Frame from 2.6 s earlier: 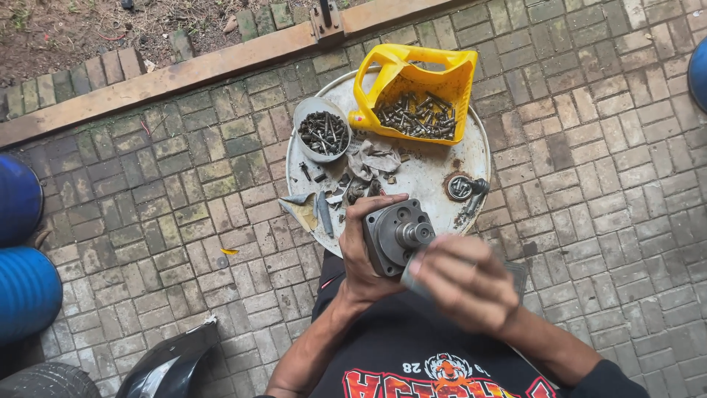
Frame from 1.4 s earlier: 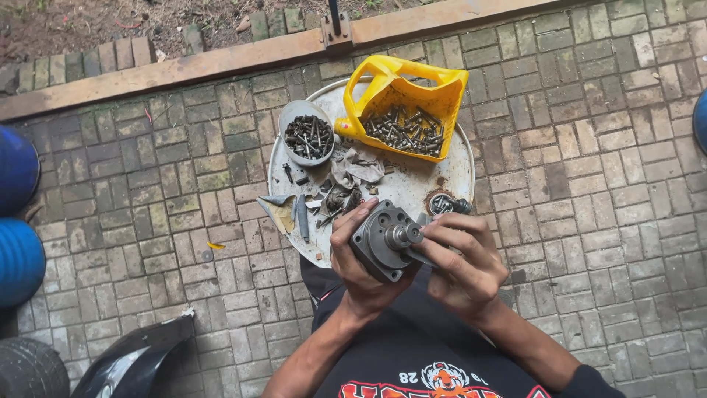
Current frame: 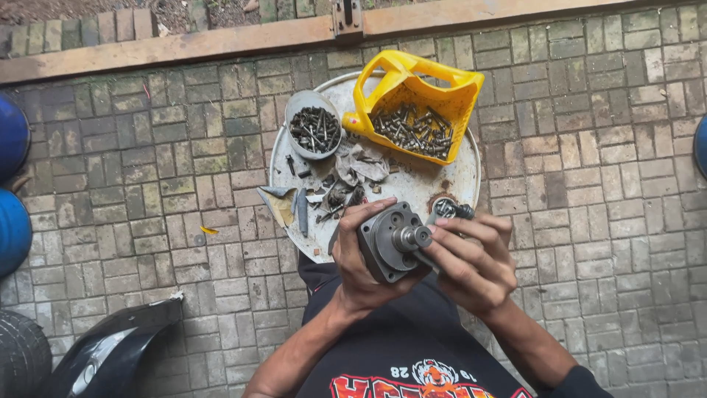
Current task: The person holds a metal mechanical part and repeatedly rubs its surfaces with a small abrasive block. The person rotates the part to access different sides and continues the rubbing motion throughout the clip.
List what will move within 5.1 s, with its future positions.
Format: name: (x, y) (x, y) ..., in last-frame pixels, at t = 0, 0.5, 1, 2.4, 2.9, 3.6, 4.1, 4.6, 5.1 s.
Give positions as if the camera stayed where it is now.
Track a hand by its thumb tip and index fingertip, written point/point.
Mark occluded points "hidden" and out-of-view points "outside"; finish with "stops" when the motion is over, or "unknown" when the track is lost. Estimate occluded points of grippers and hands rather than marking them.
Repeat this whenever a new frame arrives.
square gray metal pump head with shaft: (393, 240) (391, 239) (388, 235) (390, 238) (393, 247) (391, 260) (393, 270) (394, 272) (386, 273)
small dark gray abrasive block: (428, 254) (419, 256) (411, 258) (415, 274) (416, 274) (426, 256) (434, 244) (433, 255) hidden
left hand: (431, 254)/(378, 212) (425, 251)/(377, 210) (418, 248)/(374, 207) (415, 260)/(382, 206) (416, 280)/(392, 216) (410, 308)/(401, 229) (413, 321)/(407, 242) (401, 325)/(413, 246) (395, 320)/(408, 249)
right hand: (437, 259)/(419, 246) (427, 250)/(415, 252) (426, 264)/(404, 259) (438, 285)/(412, 270) (437, 284)/(412, 270) (430, 296)/(412, 294) (451, 292)/(427, 280) (431, 289)/(423, 284) (421, 322)/(410, 319)

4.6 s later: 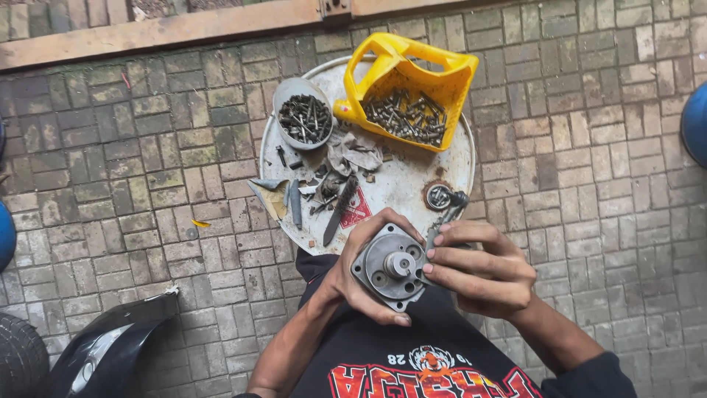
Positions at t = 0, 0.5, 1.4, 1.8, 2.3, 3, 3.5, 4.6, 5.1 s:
square gray metal pump head with shaft: (390, 266) (382, 268) (384, 258) (384, 261) (384, 246) (385, 243) (386, 242) (383, 252) (378, 260)
small dark gray abrasive block: (430, 248) hidden hidden (425, 234) hidden hidden (405, 273) (407, 276) (461, 229)
left hand: (399, 320)/(409, 238) (393, 315)/(404, 242) (410, 303)/(395, 226) (413, 308)/(395, 227) (420, 278)/(381, 218) (416, 279)/(379, 218) (408, 272)/(382, 210) (414, 295)/(387, 220) (415, 296)/(382, 224)
right hand: (428, 283)/(420, 277) (418, 313)/(407, 312) (422, 300)/(411, 281) (441, 265)/(416, 258) (437, 305)/(409, 275) (444, 304)/(410, 275) (424, 313)/(401, 290) (440, 321)/(408, 301) (455, 209)/(445, 215)

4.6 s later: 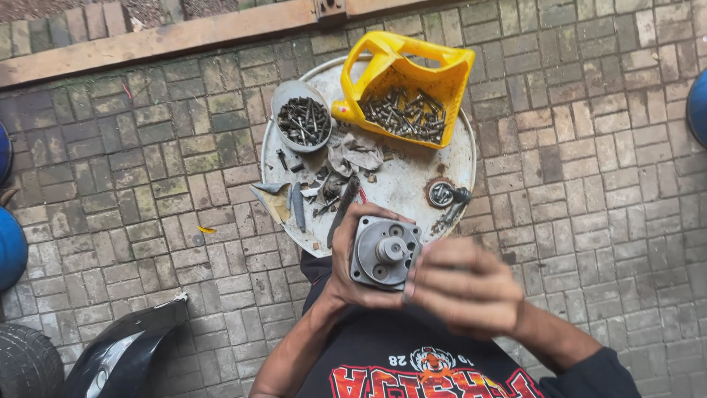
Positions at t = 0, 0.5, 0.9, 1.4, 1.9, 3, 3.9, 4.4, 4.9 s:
square gray metal pump head with shaft: (386, 253) (381, 260) (376, 256) (381, 258) (387, 253) (382, 271) (382, 246) (375, 234) (355, 229)
small dark gray abrasive block: (410, 276) (462, 228) (445, 244) (422, 264) (399, 285) hidden (417, 227) (392, 250) (366, 275)
left hand: (417, 295)/(389, 221) (419, 295)/(383, 225) (408, 286)/(371, 221) (403, 296)/(374, 225) (420, 290)/(384, 223) (397, 320)/(400, 241) (415, 286)/(385, 215) (405, 264)/(362, 206) (387, 235)/(332, 206)
right hand: (444, 321)/(412, 301) (456, 207)/(446, 214) (421, 283)/(401, 264) (416, 304)/(398, 297) (424, 324)/(395, 300) (420, 284)/(413, 279) (425, 252)/(409, 246) (416, 270)/(394, 251) (388, 299)/(356, 282)

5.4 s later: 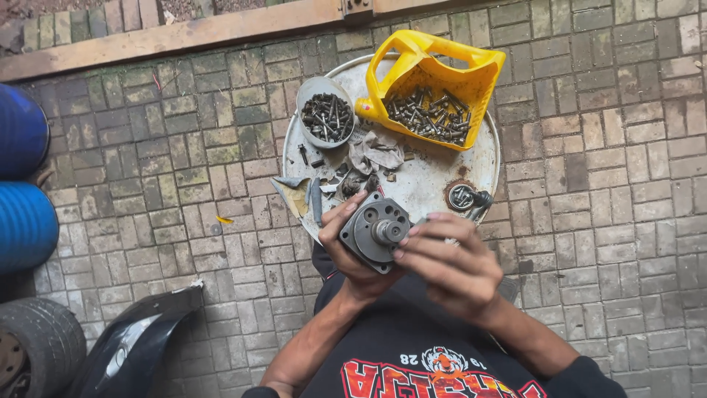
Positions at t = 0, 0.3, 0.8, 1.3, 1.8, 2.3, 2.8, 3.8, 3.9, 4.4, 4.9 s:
square gray metal pump head with shaft: (377, 232) (385, 225) (424, 237) (410, 234) (395, 223) stops
small dark gray abrasive block: (407, 212) (417, 182) (422, 191) (485, 204) (461, 229) (436, 254) (409, 282) hidden hidden hidden (407, 272)
left hand: (413, 240)/(354, 212) (423, 221)/(358, 200) (447, 274)/(399, 203) (446, 264)/(403, 208) (429, 247)/(384, 195) (426, 250)/(388, 201) (434, 253)/(387, 202) (435, 248)/(392, 201) (435, 242)/(390, 198) stops
right hand: (425, 275)/(393, 260) (421, 182)/(414, 175) (434, 191)/(425, 191) (479, 197)/(472, 192) (445, 276)/(412, 251) (443, 276)/(405, 258) (439, 310)/(404, 282) (446, 290)/(417, 260) (451, 249)/(427, 234) (450, 278)/(421, 249) (434, 292)/(403, 271)

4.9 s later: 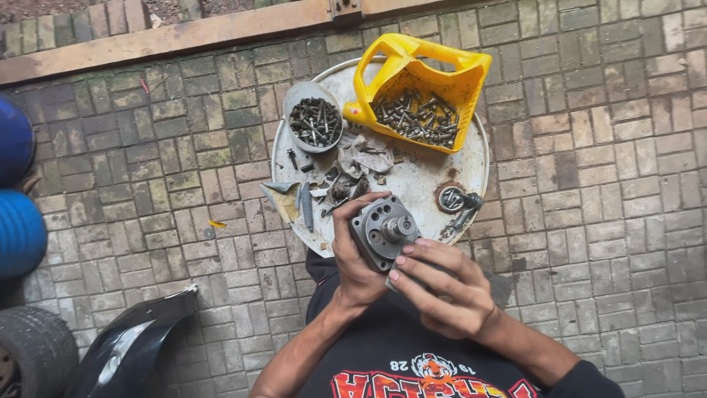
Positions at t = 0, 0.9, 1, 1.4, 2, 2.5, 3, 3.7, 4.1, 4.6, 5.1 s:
square gray metal pump head with shaft: (384, 232) (385, 231) (385, 231) (389, 234) (381, 229) (380, 228) (374, 227) (379, 222) (395, 227) (393, 224) (399, 230)
small dark gray abrasive block: (393, 282) (397, 276) (413, 256) (402, 271) (461, 203) hidden hidden hidden (419, 186) (398, 183) (406, 190)
left hand: (418, 250)/(372, 208) (419, 251)/(372, 209) (419, 249)/(375, 207) (422, 255)/(381, 207) (405, 258)/(377, 206) (414, 231)/(358, 216) (401, 232)/(353, 224) (400, 224)/(363, 215) (399, 246)/(384, 206) (406, 249)/(378, 193) (431, 256)/(405, 199)
right hand: (420, 302)/(389, 281) (424, 288)/(392, 276) (439, 265)/(410, 251) (431, 301)/(403, 270) (471, 201)/(459, 188) (423, 230)/(410, 237) (411, 249)/(394, 246) (404, 239)/(394, 241) (424, 181)/(423, 174) (395, 188)/(393, 183) (408, 195)/(403, 191)

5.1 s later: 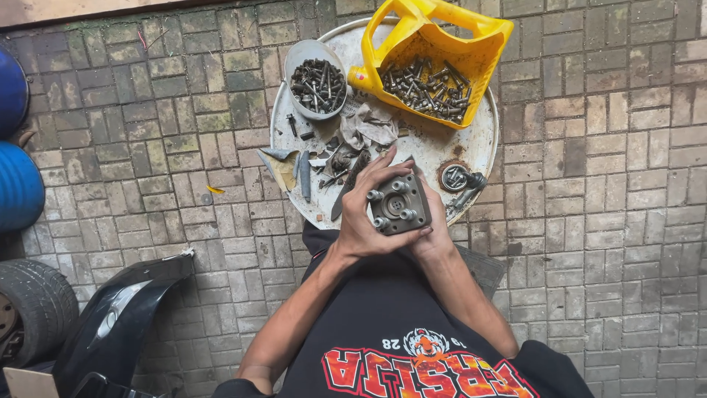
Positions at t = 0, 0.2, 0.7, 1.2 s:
square gray metal pump head with shaft: (398, 205) (391, 197) (381, 201) (392, 239)
small dark gray abrasive block: (409, 164) (421, 171) (455, 163) (402, 183)
left hand: (429, 233)/(407, 172) (425, 219)/(401, 171) (400, 211)/(391, 182) (359, 174)/(400, 191)
right hand: (411, 170)/(405, 165) (419, 172)/(414, 169) (460, 159)/(462, 151) (413, 178)/(409, 177)

